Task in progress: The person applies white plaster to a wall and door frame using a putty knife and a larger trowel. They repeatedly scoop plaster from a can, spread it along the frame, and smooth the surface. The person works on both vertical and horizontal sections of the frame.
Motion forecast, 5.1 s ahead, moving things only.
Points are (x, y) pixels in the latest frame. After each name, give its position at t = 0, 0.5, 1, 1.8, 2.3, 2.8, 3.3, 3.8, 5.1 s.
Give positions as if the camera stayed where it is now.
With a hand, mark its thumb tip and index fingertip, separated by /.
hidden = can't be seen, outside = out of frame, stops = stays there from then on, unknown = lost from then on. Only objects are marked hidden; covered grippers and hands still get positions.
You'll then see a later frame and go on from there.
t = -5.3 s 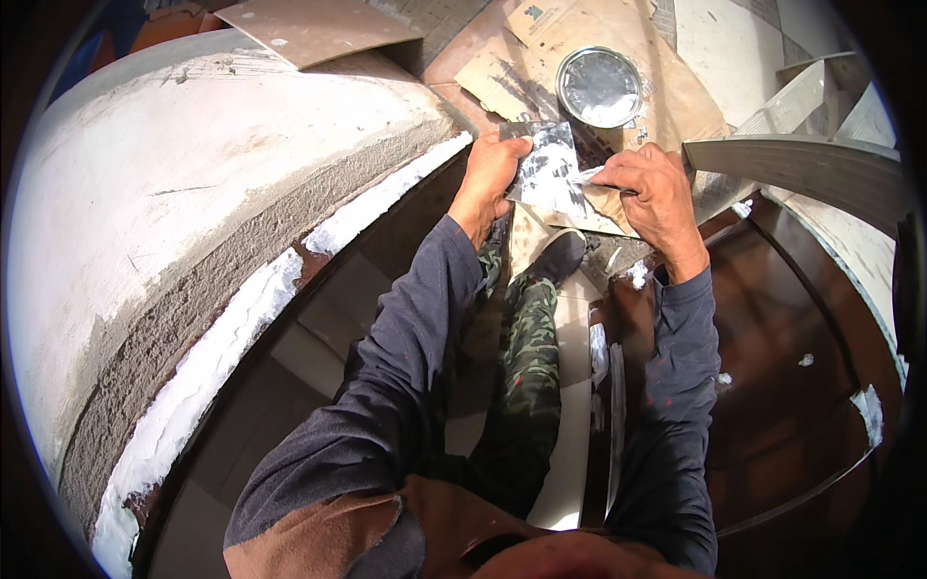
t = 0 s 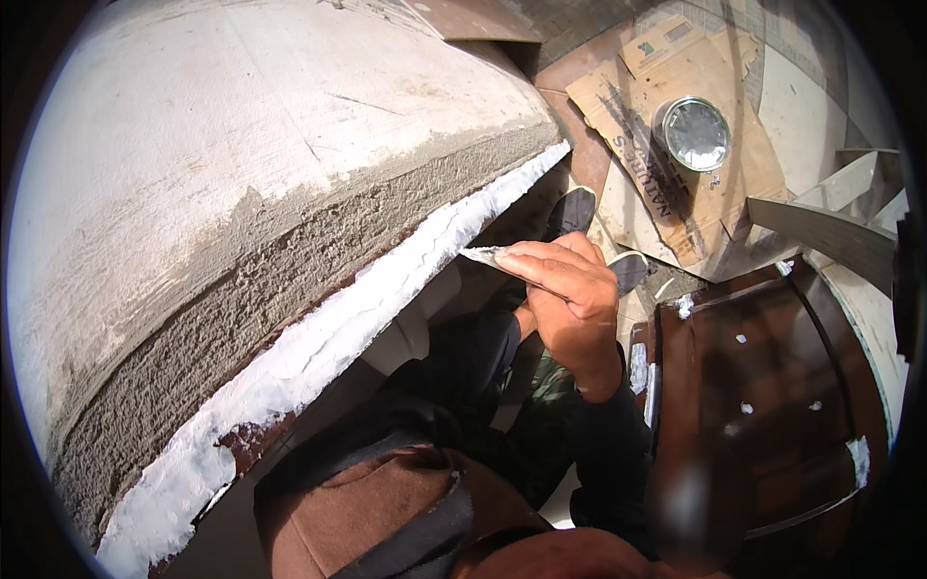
wide rectangular metal plaster blade: hidden hidden hidden (602, 293) (587, 305) (602, 296) (587, 309) (587, 308) (596, 306)
smaller metal putty blade: (495, 259) (532, 216) (569, 240) (539, 207) (523, 232) (537, 211) (528, 233) (531, 246) (544, 211)
right hand: (534, 275)/(505, 253) (546, 248)/(527, 214) (583, 255)/(576, 219) (554, 236)/(537, 206) (521, 248)/(530, 209) (551, 230)/(537, 203) (534, 247)/(543, 214) (533, 255)/(548, 225) (550, 224)/(555, 200)

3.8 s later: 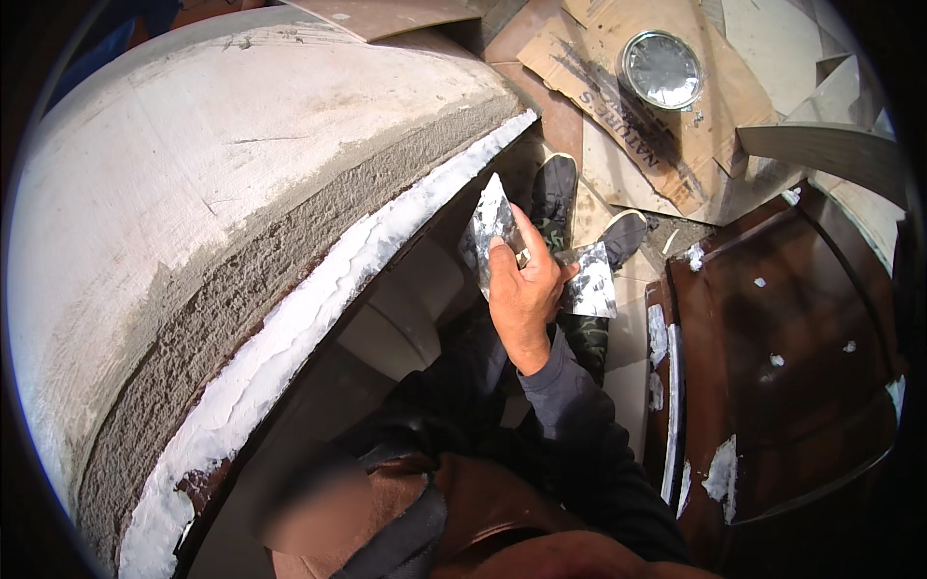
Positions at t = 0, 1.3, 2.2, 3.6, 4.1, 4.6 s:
wide rectangular metal plaster blade: (587, 281) (596, 277) (590, 278) (566, 262) (580, 223) (585, 221)
smaller metal putty blade: (492, 232) (504, 190) (465, 239) (547, 195) (649, 219) (648, 283)
left hand: (574, 269)/(582, 268) (577, 262)/(586, 260) (580, 264)/(587, 262) (561, 243)/(569, 240) (557, 203)/(575, 196) (570, 196)/(586, 181)
right hand: (497, 241)/(507, 205) (512, 202)/(515, 175) (467, 245)/(475, 207) (571, 226)/(545, 203) (658, 257)/(633, 239) (650, 262)/(643, 242)

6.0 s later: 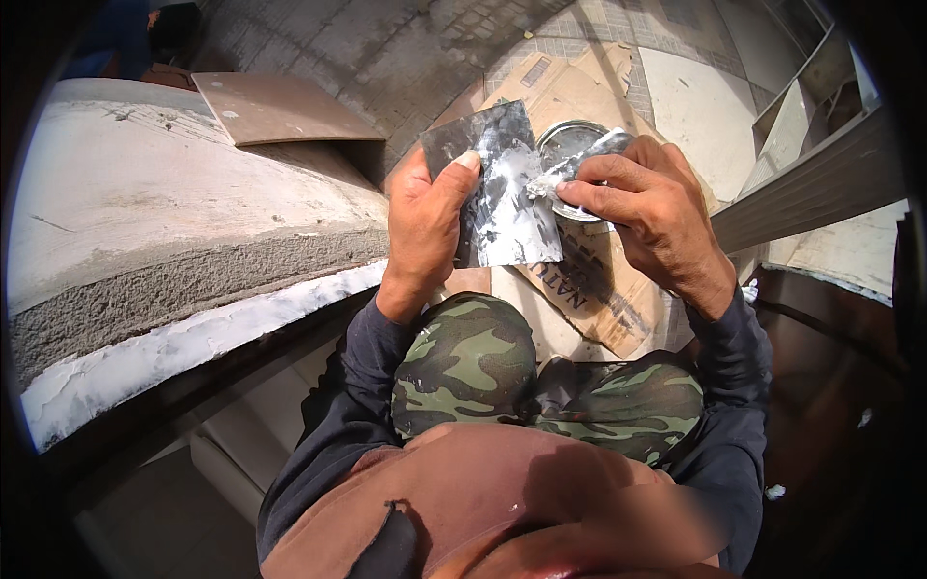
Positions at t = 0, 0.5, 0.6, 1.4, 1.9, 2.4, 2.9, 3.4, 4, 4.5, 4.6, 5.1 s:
wide rectangular metal plaster blade: (492, 185) (466, 157) (467, 163) (192, 340) (156, 526) (169, 544) (176, 541) (183, 547) (190, 550) (192, 539) (188, 546) (193, 548)
smaller metal putty blade: (582, 164) (577, 141) (601, 148) (491, 267) (418, 271) (400, 295) (411, 271) (403, 289) (399, 270) (405, 287) (408, 272) (420, 263)
left hand: (470, 156)/(483, 144) (423, 139)/(449, 125) (424, 145)/(448, 129) (115, 422)/(96, 363) (146, 536)/(133, 516) (162, 551)/(140, 529) (181, 548)/(140, 521) (174, 555)/(149, 527) (172, 551)/(150, 530) (222, 526)/(138, 527) (184, 547)/(147, 528) (170, 552)/(152, 528)
right hand: (611, 204)/(575, 193) (599, 200)/(560, 181) (613, 201)/(577, 190) (522, 274)/(480, 257) (438, 290)/(417, 268) (423, 301)/(387, 281) (431, 290)/(399, 265) (430, 295)/(399, 275) (429, 287)/(399, 271) (426, 296)/(396, 279) (428, 286)/(400, 268) (439, 277)/(416, 259)

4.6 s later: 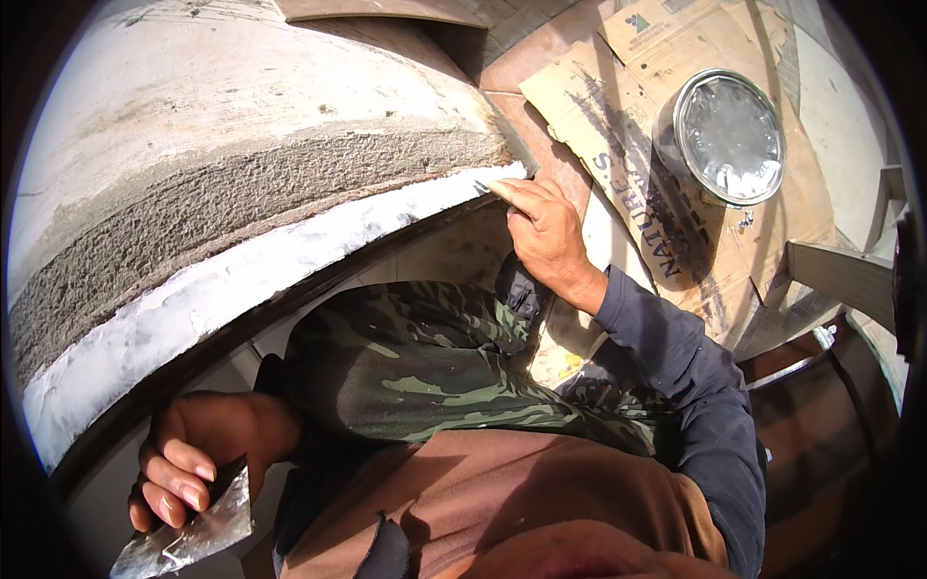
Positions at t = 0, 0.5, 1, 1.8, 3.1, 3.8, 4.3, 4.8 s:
wide rectangular metal plaster blade: (190, 531) (195, 530) (198, 529) (202, 527) (217, 531) (219, 520) (227, 519) (228, 514)
smaller metal putty blade: (495, 194) (511, 183) (514, 181) (507, 198) (480, 234) (506, 186) (500, 191) (528, 179)
left hand: (185, 532)/(149, 517) (173, 534)/(154, 518) (168, 532)/(156, 523) (231, 517)/(135, 520) (169, 538)/(143, 522) (165, 533)/(146, 520) (172, 532)/(155, 523) (172, 527)/(155, 523)
right hand: (516, 216)/(486, 188) (530, 205)/(507, 178) (532, 206)/(509, 175) (520, 219)/(499, 187) (520, 246)/(485, 215) (524, 214)/(509, 181) (522, 209)/(496, 188) (542, 194)/(527, 169)

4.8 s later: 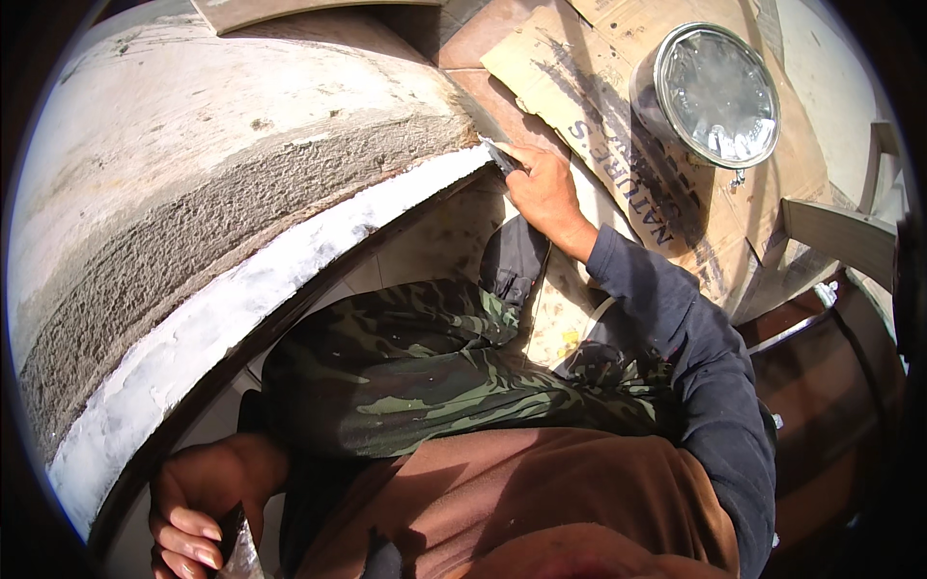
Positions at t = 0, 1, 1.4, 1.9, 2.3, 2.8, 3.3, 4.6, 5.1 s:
wide rectangular metal plaster blade: (240, 553) (238, 555) (239, 552) (237, 551) (236, 547) (237, 545) (220, 553) (225, 530) (224, 532)
smaller metal putty blade: (500, 158) (473, 207) (485, 181) (491, 204) (513, 182) (517, 159) (500, 156) (494, 172) (481, 175)
left hand: (193, 574)/(176, 573) outside/(173, 578) outside outside outside outside outside/(173, 576) (185, 551)/(157, 562) (162, 527)/(152, 551)
right hand: (517, 173)/(498, 147) (492, 228)/(472, 188) (510, 200)/(481, 173) (503, 200)/(498, 169) (524, 177)/(513, 153) (523, 177)/(515, 153) (513, 166)/(495, 149) (509, 181)/(492, 162) (509, 183)/(480, 165)

